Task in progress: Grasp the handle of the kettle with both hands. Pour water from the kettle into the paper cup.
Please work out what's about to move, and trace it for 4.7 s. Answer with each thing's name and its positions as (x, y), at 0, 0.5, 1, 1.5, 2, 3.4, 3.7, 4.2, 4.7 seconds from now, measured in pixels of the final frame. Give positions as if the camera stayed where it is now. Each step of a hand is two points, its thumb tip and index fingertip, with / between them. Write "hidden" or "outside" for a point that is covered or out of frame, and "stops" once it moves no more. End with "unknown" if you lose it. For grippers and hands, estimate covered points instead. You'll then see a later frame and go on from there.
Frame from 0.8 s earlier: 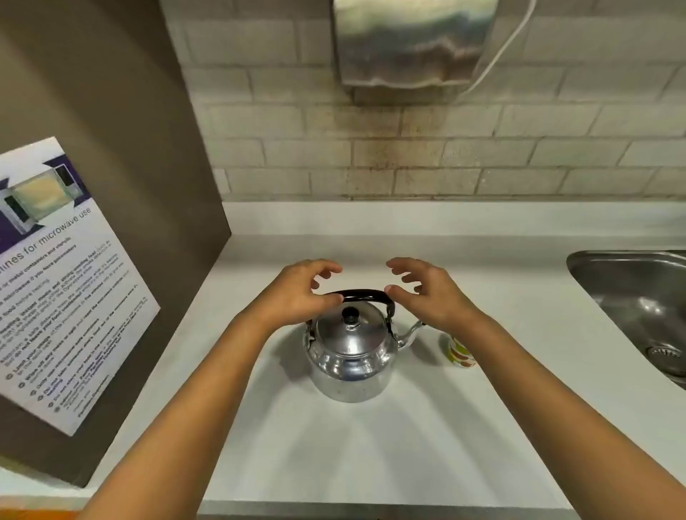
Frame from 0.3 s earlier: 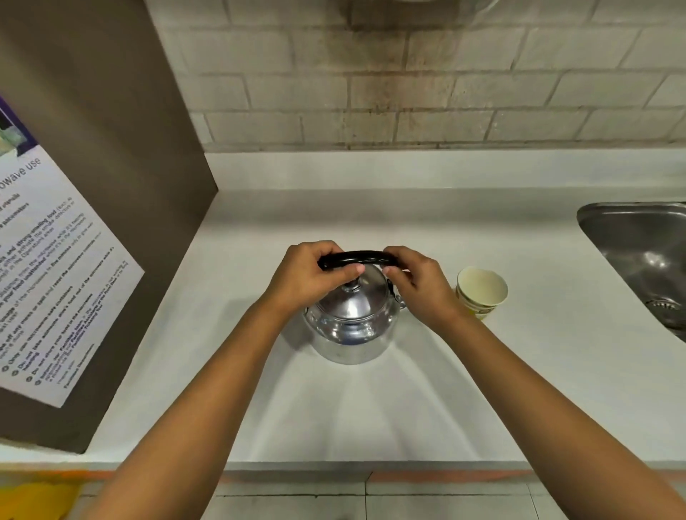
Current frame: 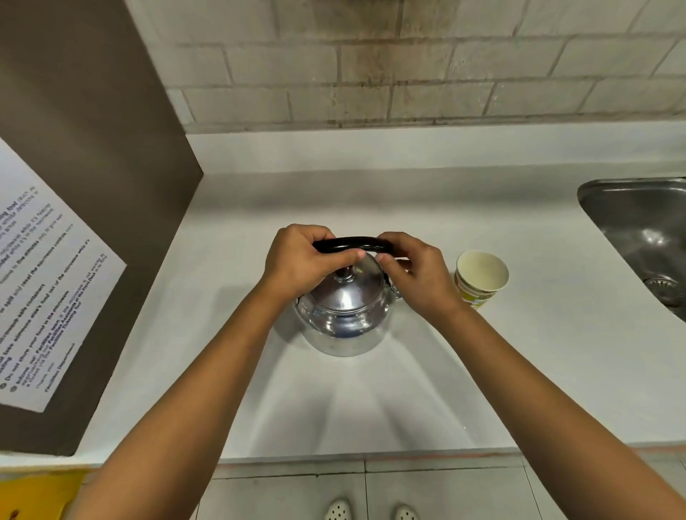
silver kettle with black handle: (345, 298) (339, 280) (349, 287) (379, 283) (398, 271) (411, 249) stops
left hand: (366, 252)/(344, 258) (361, 216)/(338, 229) (383, 227)/(353, 235) (428, 222)/(394, 229) (458, 212)/(424, 213) (502, 209)/(467, 200) (499, 208)/(463, 199) (503, 207)/(465, 198) (507, 209)/(465, 195)
right hand: (379, 255)/(374, 238) (368, 291)/(386, 249) (364, 310)/(395, 271) (379, 318)/(416, 272) (392, 314)/(425, 271) (395, 290)/(429, 258) (391, 289)/(426, 258) stops

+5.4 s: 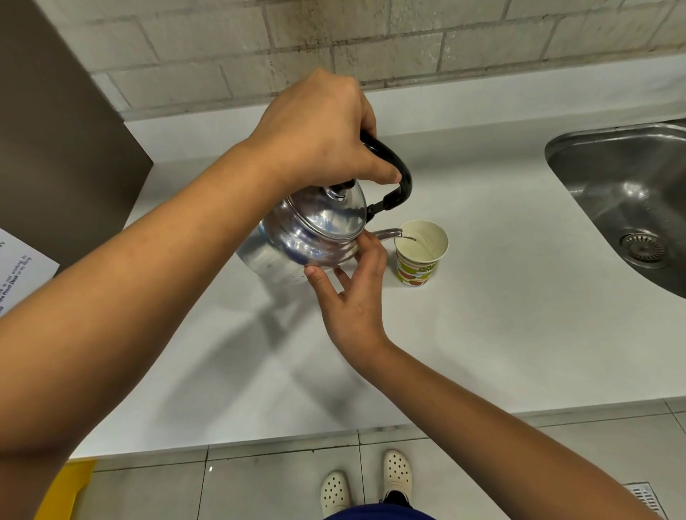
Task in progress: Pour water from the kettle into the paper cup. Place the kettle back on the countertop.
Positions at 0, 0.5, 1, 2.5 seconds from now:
silver kettle with black handle: (314, 220) (316, 220) (317, 221) (274, 268)
left hand: (411, 173)/(372, 162) (417, 171)/(377, 158) (414, 171)/(377, 158) (282, 207)/(259, 218)
right hand: (307, 265)/(351, 228) (308, 264)/(351, 226) (309, 265)/(353, 227) (288, 302)/(317, 256)

